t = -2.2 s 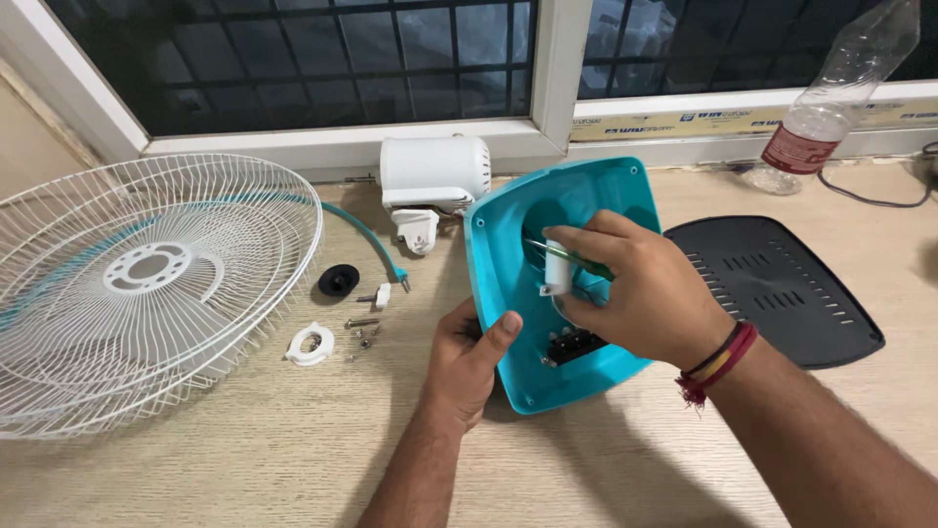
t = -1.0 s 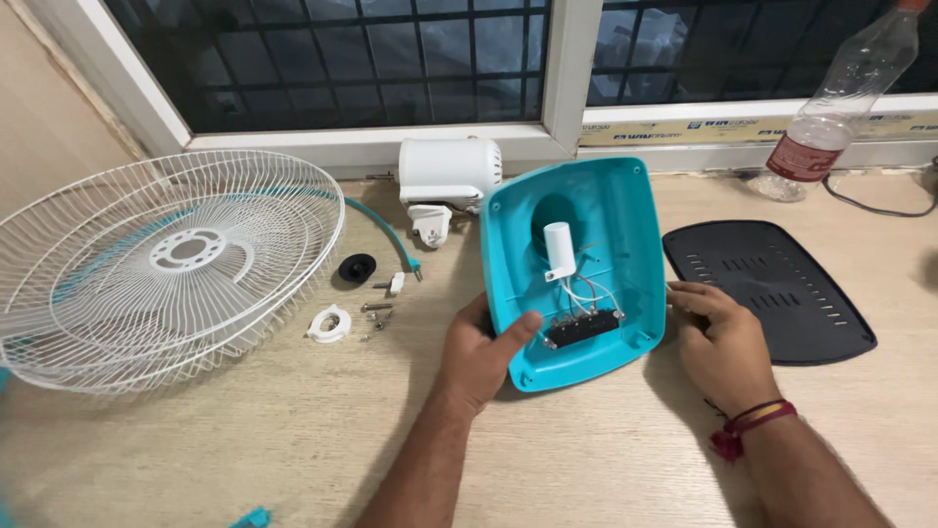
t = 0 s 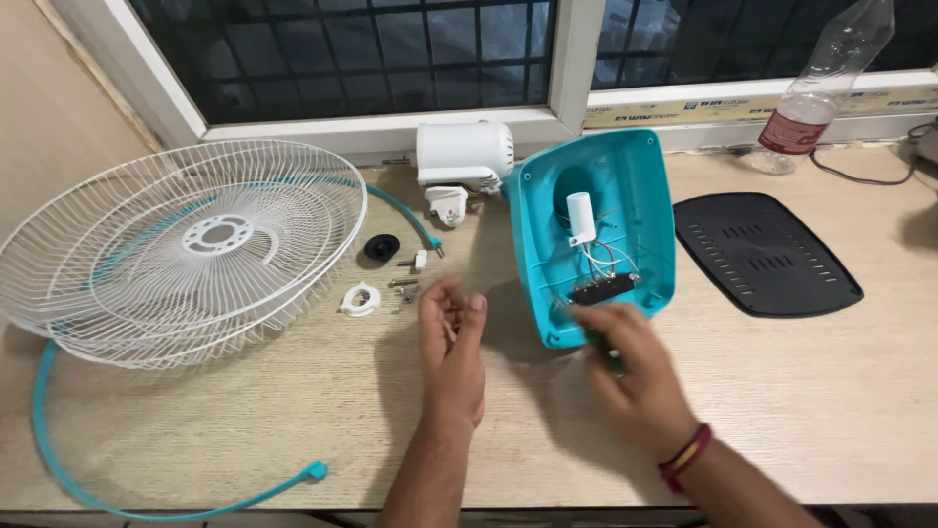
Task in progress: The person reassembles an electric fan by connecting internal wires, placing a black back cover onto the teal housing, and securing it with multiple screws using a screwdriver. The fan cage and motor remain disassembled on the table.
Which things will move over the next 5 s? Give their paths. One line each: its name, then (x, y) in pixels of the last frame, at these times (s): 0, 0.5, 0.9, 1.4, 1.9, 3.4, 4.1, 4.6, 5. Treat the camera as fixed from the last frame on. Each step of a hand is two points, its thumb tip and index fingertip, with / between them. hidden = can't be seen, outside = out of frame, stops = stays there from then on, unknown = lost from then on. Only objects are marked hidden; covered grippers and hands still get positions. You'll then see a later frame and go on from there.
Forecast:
black vented cover: (765, 254) (765, 254) (765, 254) (781, 254) (756, 254) (624, 243) (647, 253) (666, 264) (687, 235)
green screwdriver: (598, 342) (499, 343) hidden hidden hidden hidden hidden (515, 286) (515, 286)
left hand: (477, 301)/(461, 281) (487, 307)/(503, 324) (476, 301)/(461, 263) (484, 273)/(476, 234) (499, 230)/(481, 195) (571, 217)/(558, 263) (589, 242)/(583, 218) (615, 264)/(612, 243) (631, 251)/(603, 217)
right hand: (596, 357)/(576, 318) (536, 364)/(531, 318) (725, 296)/(748, 276) (734, 315)/(731, 296) (729, 291)/(826, 257) (674, 261)/(667, 243) (698, 282)/(694, 259) (715, 278)/(714, 255) (722, 272)/(711, 256)

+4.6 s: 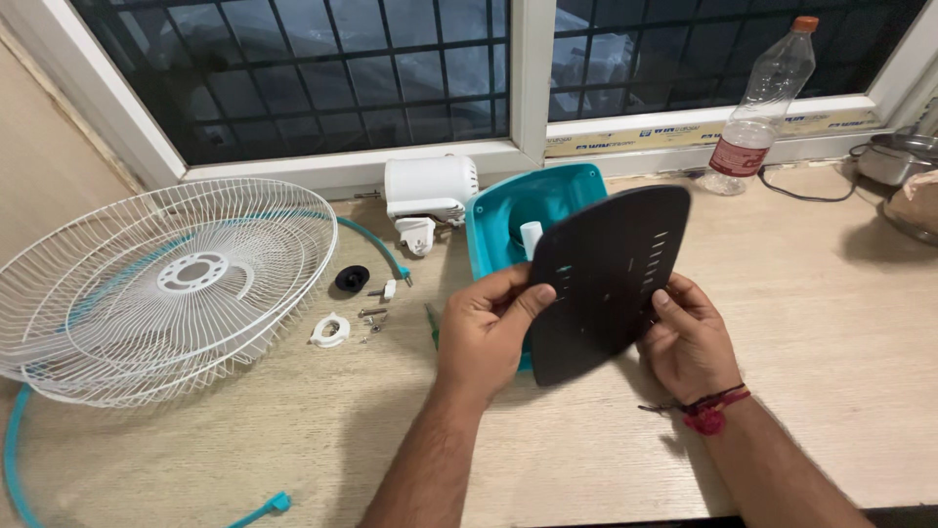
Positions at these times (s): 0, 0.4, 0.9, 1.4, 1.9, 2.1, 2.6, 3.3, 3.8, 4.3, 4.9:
teal fan base housing: (513, 224) (513, 224) (513, 224) (513, 224) (513, 224) (513, 224) (513, 224) (433, 225) (439, 222) (441, 230) (434, 225)
black vented cover: (604, 286) (622, 258) (611, 259) (632, 232) (562, 254) (549, 267) (537, 278) (532, 271) (536, 272) (538, 273) (531, 270)
left hand: (550, 290)/(549, 270) (565, 277)/(542, 245) (571, 281)/(542, 258) (600, 296)/(571, 262) (516, 304)/(508, 306) (503, 306)/(478, 283) (483, 324)/(455, 294) (492, 327)/(445, 284) (497, 327)/(473, 296) (503, 317)/(475, 287) (504, 305)/(492, 295)
right hand: (658, 296)/(656, 274) (663, 290)/(653, 275) (661, 296)/(651, 271) (669, 280)/(648, 265) (624, 297)/(630, 263) (608, 302)/(613, 287) (595, 320)/(611, 315) (585, 314)/(608, 257) (589, 311)/(591, 278) (595, 306)/(594, 294) (603, 321)/(595, 287)

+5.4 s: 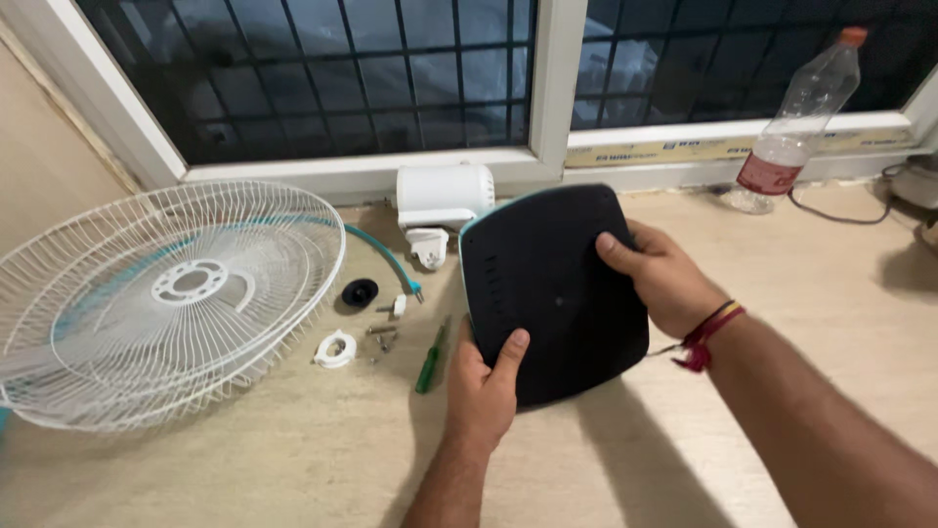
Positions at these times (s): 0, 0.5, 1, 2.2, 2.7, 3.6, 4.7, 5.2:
teal fan base housing: (465, 257) (467, 252) (458, 237) (519, 261) stops
black vented cover: (555, 295) (557, 293) (550, 295) (598, 281) (619, 294) (608, 278) stops
left hand: (523, 328)/(508, 312) (523, 330)/(507, 308) (500, 278)/(457, 242) (585, 371)/(542, 361) (607, 393)/(569, 369) (499, 351)/(500, 340) (394, 359)/(386, 367) (531, 409)/(524, 405)
right hand: (604, 237)/(583, 232) (603, 206)/(593, 203) (579, 194)/(568, 193) (642, 316)/(659, 292) (671, 314)/(677, 293) (633, 354)/(640, 364) (527, 421)/(528, 414) (535, 419)/(536, 396)

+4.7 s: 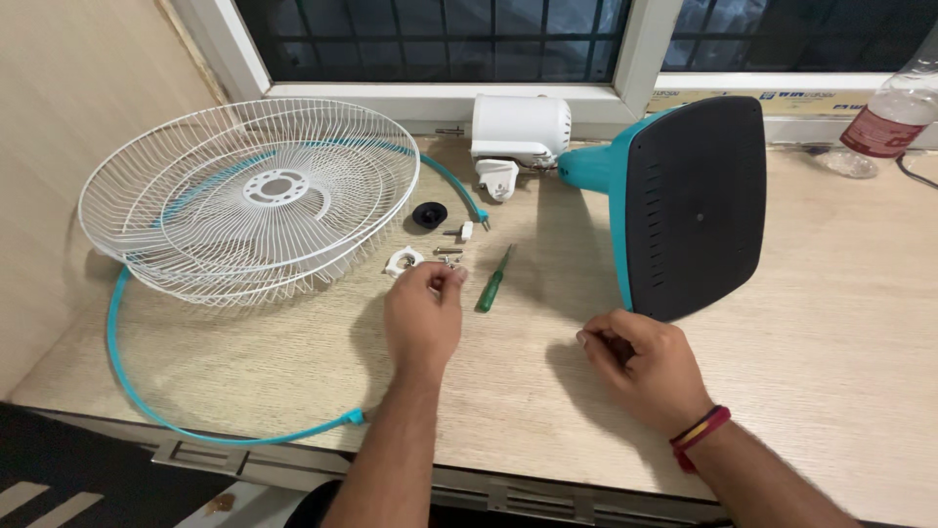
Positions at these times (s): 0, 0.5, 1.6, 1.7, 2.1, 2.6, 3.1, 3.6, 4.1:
small metal screw: hidden (598, 335) (653, 329) (649, 328) (646, 324) (642, 326) hidden hidden hidden
left hand: (461, 274)/(452, 281) (593, 331)/(586, 328) (643, 301)/(626, 294) (639, 303)/(626, 303) (638, 302)/(624, 309) (642, 302)/(627, 308) (647, 317)/(623, 310) stops
right hand: (586, 344)/(587, 338) (594, 343)/(597, 323) (661, 334)/(657, 327) (657, 336)/(653, 329) (652, 334)/(649, 323) (649, 326)/(641, 321) (651, 331)/(646, 323) (783, 328)/(784, 313) (767, 407)/(770, 394)

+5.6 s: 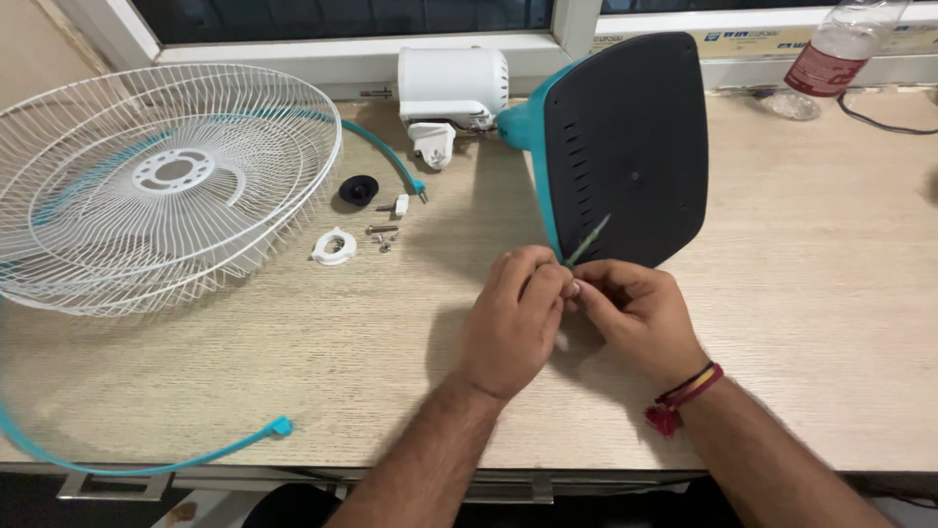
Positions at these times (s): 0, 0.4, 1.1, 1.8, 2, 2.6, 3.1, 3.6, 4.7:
green screwdriver: (577, 252) (623, 251) (685, 300) (659, 312) (659, 312) (628, 290) (649, 304) (631, 296) (620, 288)
left hand: (563, 291)/(566, 282) (586, 294)/(567, 264) (604, 263)/(567, 223) (594, 264)/(565, 226) stops
right hand: (575, 285)/(564, 278) (621, 263)/(614, 269) (677, 307)/(677, 297) (645, 320)/(651, 305) (644, 319)/(650, 308) (638, 315)/(636, 300) (642, 319)/(651, 310) (641, 297)/(634, 310) (639, 298)/(634, 301)

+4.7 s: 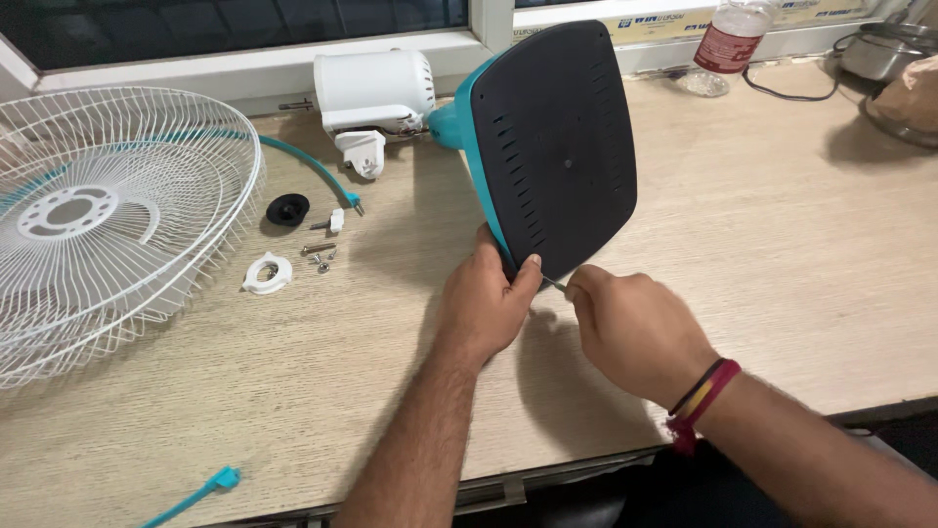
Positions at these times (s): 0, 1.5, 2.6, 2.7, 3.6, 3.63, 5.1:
green screwdriver: (560, 286) (595, 312) (581, 286) (591, 289) (563, 280) (563, 279) (595, 293)
right hand: (579, 293)/(576, 297) (590, 316)/(590, 309) (585, 268)/(597, 283) (586, 297)/(597, 291) (579, 277)/(586, 285) (580, 277)/(590, 284) (587, 298)/(587, 293)

